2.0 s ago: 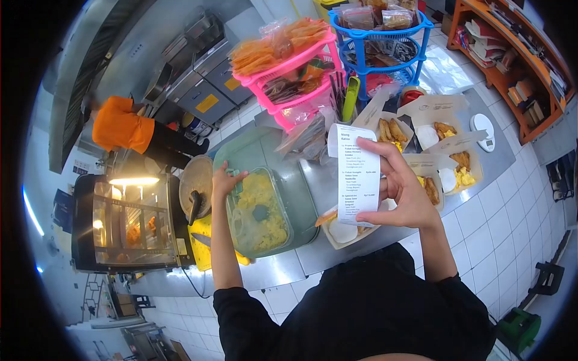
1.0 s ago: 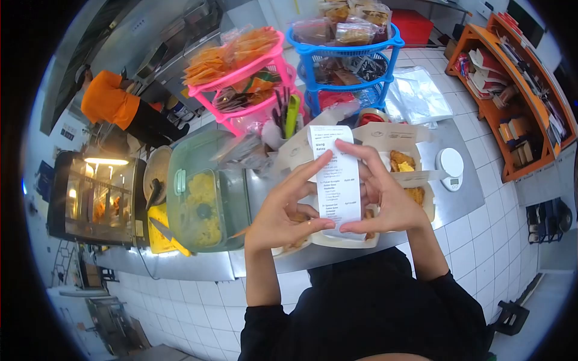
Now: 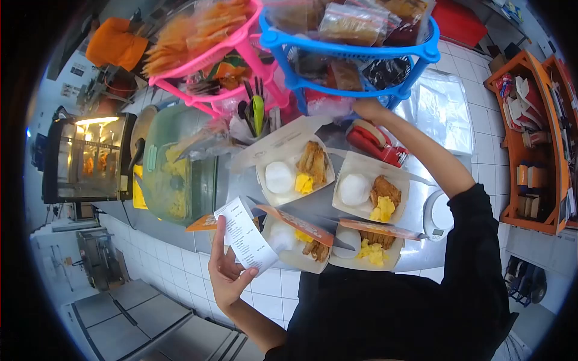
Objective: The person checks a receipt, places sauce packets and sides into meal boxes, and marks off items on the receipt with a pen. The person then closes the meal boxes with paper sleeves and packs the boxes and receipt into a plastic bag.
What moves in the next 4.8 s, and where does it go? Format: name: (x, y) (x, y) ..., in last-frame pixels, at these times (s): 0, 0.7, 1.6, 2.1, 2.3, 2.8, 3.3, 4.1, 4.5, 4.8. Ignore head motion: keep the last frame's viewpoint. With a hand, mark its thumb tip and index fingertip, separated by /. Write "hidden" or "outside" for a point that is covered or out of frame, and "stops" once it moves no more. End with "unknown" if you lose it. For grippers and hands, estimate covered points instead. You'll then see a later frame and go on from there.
white paper receipt: (246, 236) (229, 251) (233, 270) (231, 276) (231, 274) (229, 280) (232, 282) (236, 293) (232, 326) (233, 337)
green garnish packet: hidden hidden hidden hidden hidden hidden hidden (361, 217) (366, 240) hidden
green garnish packet: hidden hidden hidden hidden hidden hidden hidden hidden (287, 205) (355, 291)
left hand: (257, 269)/(220, 218) (236, 280)/(210, 239) (242, 300)/(211, 254) (241, 305)/(208, 263) (239, 304)/(215, 261) (240, 308)/(206, 266) (242, 310)/(209, 266) (247, 321)/(207, 273) (244, 349)/(207, 310) (245, 359)/(210, 323)
right hand: (342, 101)/(343, 92) (345, 98)/(342, 87) (378, 123)/(364, 114) (358, 111)/(355, 104) (359, 111)/(354, 98) (358, 113)/(360, 106) (370, 119)/(371, 116) (342, 192)/(340, 181) (286, 195)/(275, 173) (366, 282)/(365, 268)

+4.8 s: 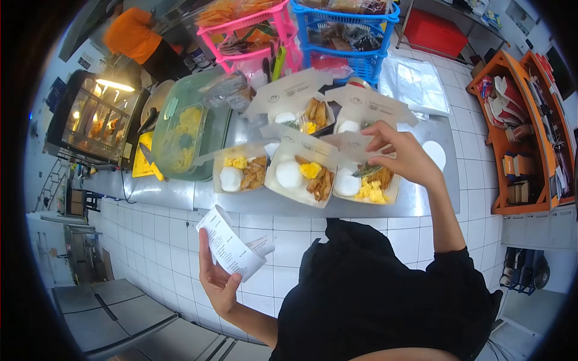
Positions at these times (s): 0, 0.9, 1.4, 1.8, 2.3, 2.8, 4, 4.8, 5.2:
white paper receipt: (229, 245) (305, 289) (381, 224) (381, 208) (384, 217) (376, 236) (374, 235) (377, 246) (379, 256)
pink storage box lid: hidden (365, 189) (376, 179) (375, 182) (374, 181) (375, 162) (383, 150) (378, 158) (375, 160)
left hand: (240, 275)/(204, 231) (312, 293)/(297, 285) (386, 220)/(383, 219) (391, 195)/(387, 197) (390, 216)/(388, 211) (384, 235)/(381, 233) (381, 234)/(378, 232) (383, 246)/(382, 244) (383, 257)/(382, 255)
right hand: (374, 158)/(371, 136) (379, 221)/(374, 208) (385, 201)/(377, 190) (374, 199)/(369, 186) (376, 198)/(370, 185) (392, 177)/(386, 169) (372, 180)/(368, 178) (391, 187)/(384, 185) (392, 179)/(392, 172)

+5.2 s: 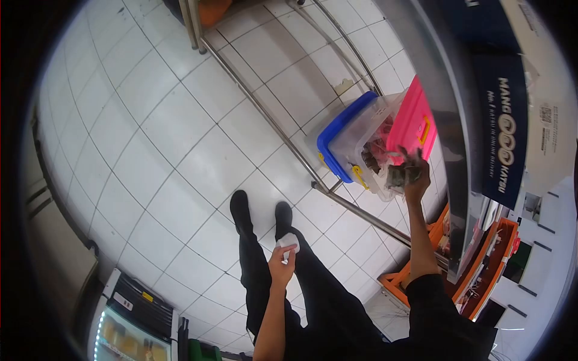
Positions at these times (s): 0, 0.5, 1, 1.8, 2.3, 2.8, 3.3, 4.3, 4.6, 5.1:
white paper receipt: (288, 244) (269, 257) (336, 310) (281, 254) (341, 259) (283, 239) (191, 192) (111, 93) (99, 19) hidden
bunch of green garnish packets: (403, 173) (337, 241) (543, 226) (517, 84) (517, 72) (516, 57) stops
green garnish packet: hidden hidden hidden hidden hidden hidden (504, 82) (484, 6) hidden hidden
left hand: (293, 250)/(294, 245) (258, 288)/(271, 254) outside/(292, 296) (227, 288)/(225, 226) (349, 289)/(299, 233) (240, 239)/(244, 221) (123, 145)/(173, 166) (99, 47)/(118, 79) unknown
right hand: (406, 165)/(413, 158) (348, 233)/(365, 209) (544, 227)/(538, 212) (522, 62)/(513, 53) (501, 43)/(502, 37) (518, 67)/(521, 58) (533, 98)/(534, 99) unknown

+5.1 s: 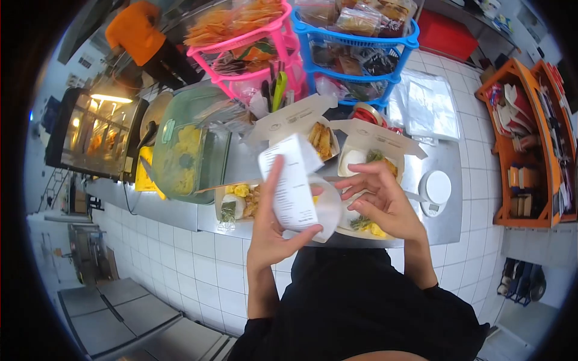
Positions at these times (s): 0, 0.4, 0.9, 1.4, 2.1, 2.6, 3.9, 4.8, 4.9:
white paper receipt: (293, 185) (308, 185) (216, 169) (197, 154) (201, 154) (217, 173) (274, 195) (262, 201) (261, 200)
brown sauce packet: hidden hidden hidden hidden (345, 7) (332, 3) (379, 159) (352, 214) (352, 214)
brown sauce packet: hidden hidden hidden hidden (347, 8) (334, 4) (379, 159) (379, 175) (378, 93)
left hand: (322, 230)/(280, 159) (329, 225)/(303, 166) (219, 190)/(206, 150) (201, 176)/(191, 139) (204, 176)/(191, 140) (224, 195)/(202, 161) (280, 214)/(254, 182) (268, 218)/(241, 190) (267, 217)/(238, 189)
right hand: (355, 206)/(351, 173) (325, 202)/(336, 150) (251, 181)/(254, 134) (312, 18)/outside (322, 11)/outside outside (396, 153)/(396, 142) (403, 155)/(406, 153) (409, 77)/(410, 74)

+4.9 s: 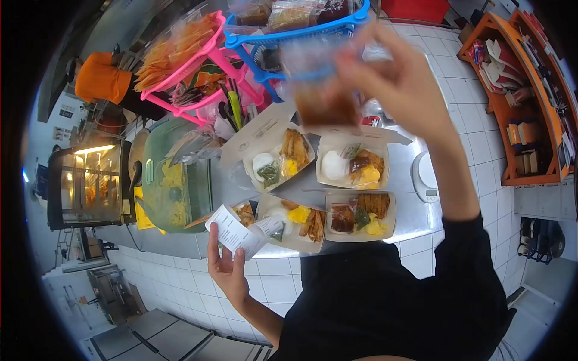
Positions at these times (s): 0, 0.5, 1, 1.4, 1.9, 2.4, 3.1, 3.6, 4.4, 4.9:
white paper receipt: (235, 233) (239, 227) (272, 224) (267, 239) (259, 238) (242, 237) (214, 243) (198, 253) (169, 235) (146, 224)
brown sauce packet: (323, 95) (357, 166) (358, 169) (357, 174) (338, 171) stops
red chili sauce packet: hidden hidden hidden hidden hidden hidden outside (274, 136) (280, 151) (284, 158)
left hand: (243, 249)/(212, 226) (247, 244)/(214, 216) (289, 255)/(250, 203) (289, 270)/(244, 217) (276, 266)/(252, 228) (261, 265)/(233, 226) (237, 273)/(202, 231) (221, 282)/(179, 234) (189, 260)/(152, 216) (158, 250)/(136, 209)
right hand: (343, 70)/(347, 64) (368, 165)/(357, 156) (377, 187)/(368, 176) (356, 176)/(353, 165) (361, 19)/(376, 3) (342, 1)/outside outside (253, 151)/(241, 118) (189, 232)/(175, 205) (188, 106)/(178, 96)

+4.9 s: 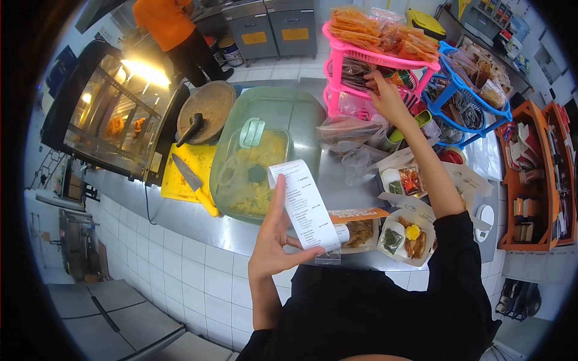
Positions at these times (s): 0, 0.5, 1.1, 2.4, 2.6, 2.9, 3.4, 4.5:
white paper receipt: (306, 208) (292, 200) (291, 208) (469, 232) (468, 223) (428, 246) (397, 220) (520, 250)
dark sauce packet: (363, 77) (362, 76) (394, 193) (351, 238) stops
black pen: hidden hidden hidden hidden hidden hidden (405, 102) (504, 224)
left hand: (319, 250)/(281, 178) (305, 239)/(268, 173) (302, 247)/(265, 179) (471, 255)/(471, 201) (477, 238)/(461, 197) (438, 254)/(403, 245) (414, 239)/(367, 211) (520, 267)/(518, 237)
right hand: (368, 91)/(367, 75) (365, 85)/(366, 75) (411, 175)/(421, 162) (458, 277)/(469, 246) (485, 266)/(484, 243) (478, 166)/(478, 150) (395, 121)/(384, 112) (488, 220)/(497, 200)

